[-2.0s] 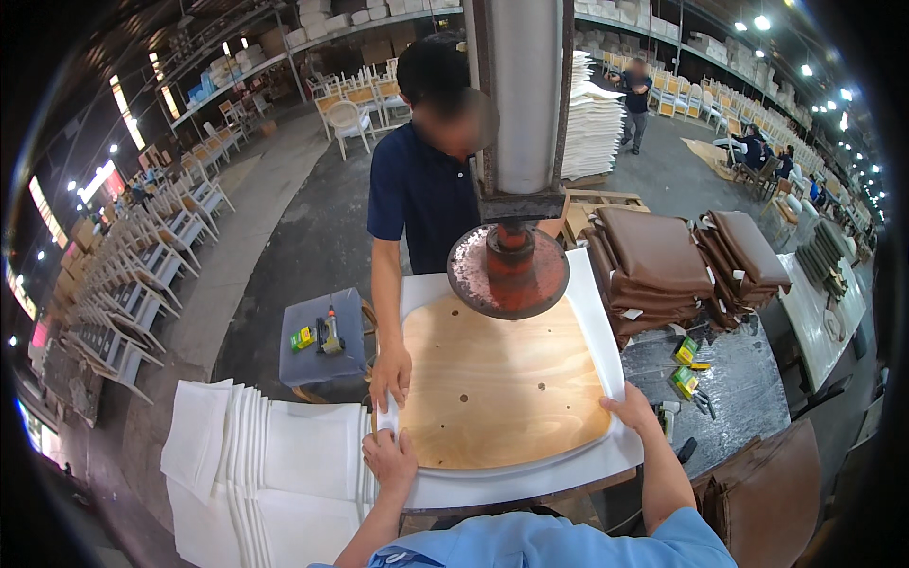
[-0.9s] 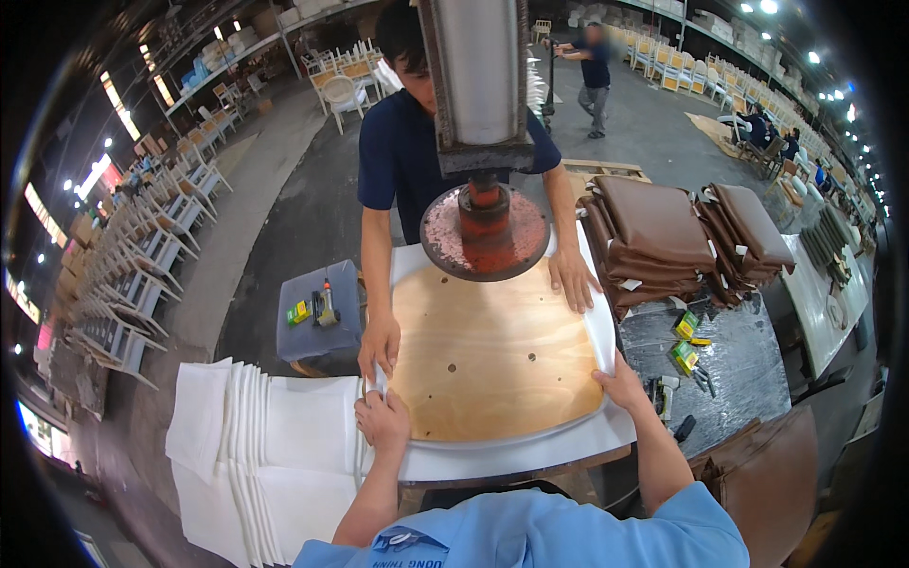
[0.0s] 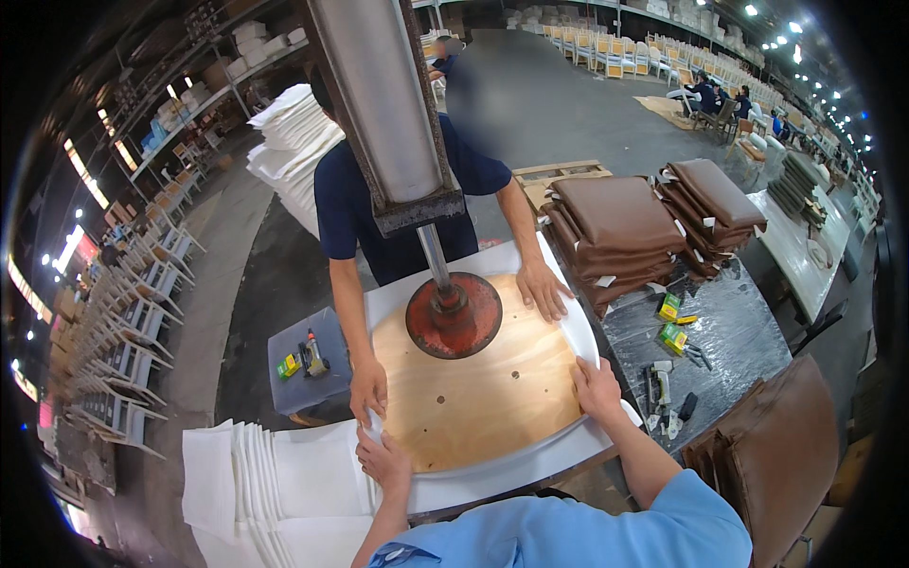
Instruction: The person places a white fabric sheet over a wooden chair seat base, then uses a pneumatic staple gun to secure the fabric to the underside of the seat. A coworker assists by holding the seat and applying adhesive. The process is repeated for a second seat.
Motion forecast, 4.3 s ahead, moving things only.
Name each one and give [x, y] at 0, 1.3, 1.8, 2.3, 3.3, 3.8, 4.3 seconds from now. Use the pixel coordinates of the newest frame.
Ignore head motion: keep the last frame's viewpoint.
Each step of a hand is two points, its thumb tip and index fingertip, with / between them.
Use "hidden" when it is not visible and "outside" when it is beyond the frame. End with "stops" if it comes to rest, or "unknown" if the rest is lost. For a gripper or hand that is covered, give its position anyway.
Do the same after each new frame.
left hand: [384, 432]/[359, 428] [385, 438]/[367, 430] [467, 441]/[462, 439] [472, 438]/[465, 437] [473, 473]/[497, 481] [474, 466]/[497, 475] [466, 466]/[493, 479]
right hand: [576, 372]/[581, 361] [566, 367]/[564, 350] [521, 400]/[518, 387] [520, 400]/[518, 386] [555, 423]/[548, 448] [554, 423]/[552, 450] [557, 425]/[555, 453]

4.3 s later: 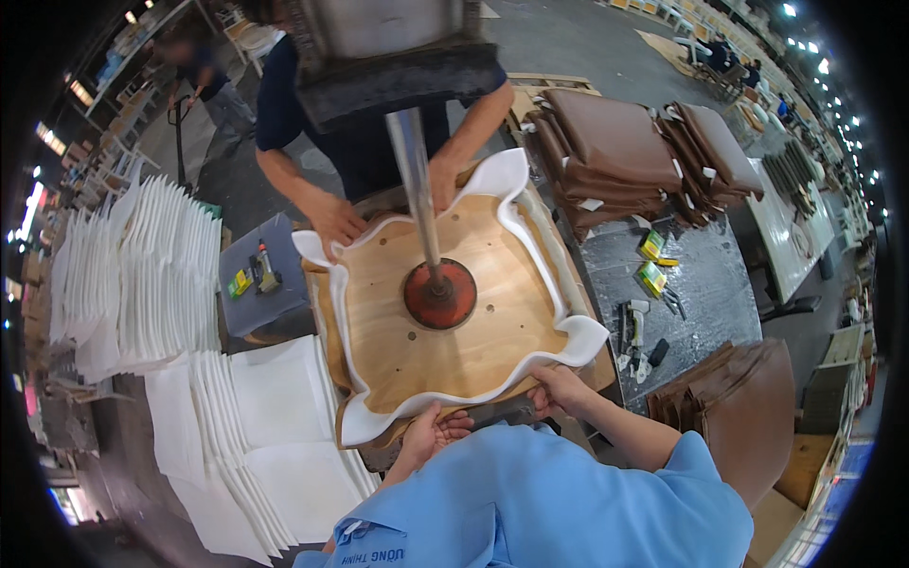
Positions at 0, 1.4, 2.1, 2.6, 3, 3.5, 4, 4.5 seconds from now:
left hand: [433, 401]/[461, 416] [396, 414]/[421, 425] [430, 408]/[442, 420] [442, 401]/[462, 423] [525, 389]/[545, 405] [542, 361]/[568, 372] [520, 368]/[527, 377] [439, 414]/[461, 428]
right hand: [533, 363]/[529, 393] [557, 363]/[551, 372] [527, 378]/[528, 403] [514, 376]/[513, 406] [565, 290]/[580, 306] [549, 305]/[570, 316] [570, 280]/[574, 300] [524, 375]/[517, 391]

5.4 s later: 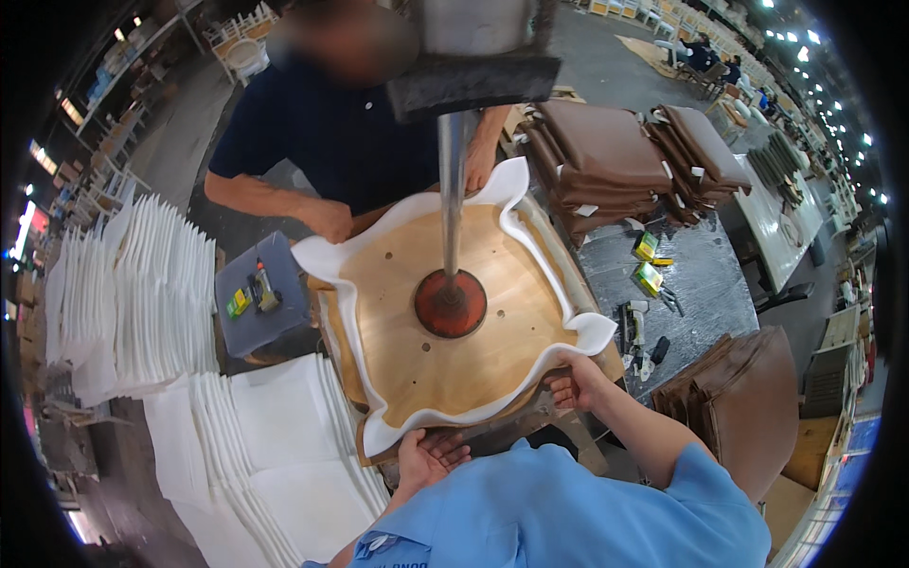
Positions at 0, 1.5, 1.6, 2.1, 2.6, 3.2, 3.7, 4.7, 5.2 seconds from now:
gray pneumatic staple gun: [633, 322] [633, 322] [638, 311] [648, 313] [650, 414] [589, 386] [574, 368] [534, 344] [527, 339]
left hand: [418, 425]/[451, 434] [523, 399]/[525, 388] [518, 402]/[522, 390] [522, 406]/[518, 391] [535, 378]/[525, 371] [544, 362]/[529, 355] [543, 351]/[534, 350] stops
right hand: [559, 350]/[545, 379] [636, 331]/[644, 330] [629, 332]/[638, 331] [630, 326]/[638, 318] [624, 415]/[630, 396] [568, 387]/[572, 380] [572, 374]/[578, 373] [558, 355]/[564, 353] [558, 352]/[562, 347]

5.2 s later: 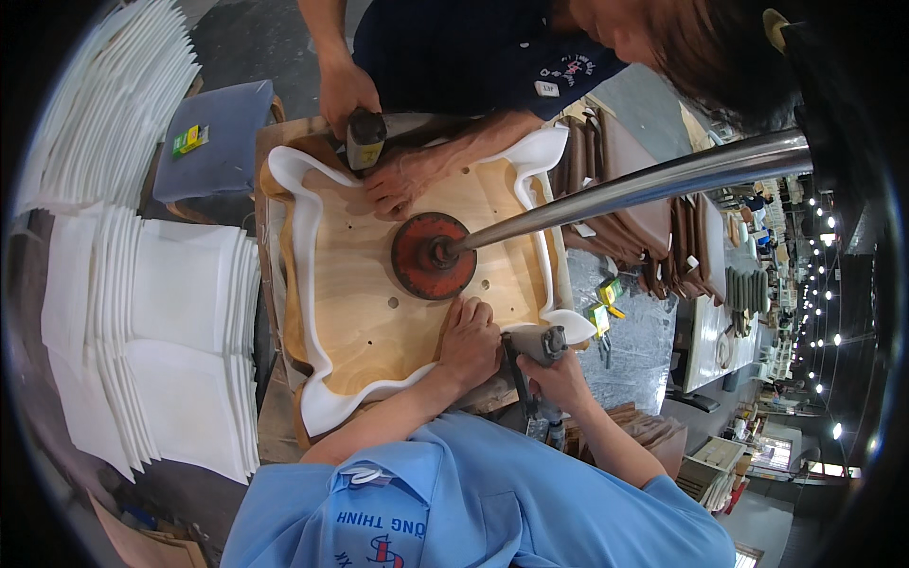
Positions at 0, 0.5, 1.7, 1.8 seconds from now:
left hand: [497, 344]/[492, 335] [498, 344]/[491, 336] [440, 384]/[426, 375] [444, 384]/[429, 374]
right hand: [518, 359]/[521, 355] [515, 358]/[520, 350] [506, 377]/[519, 356] [506, 377]/[518, 357]

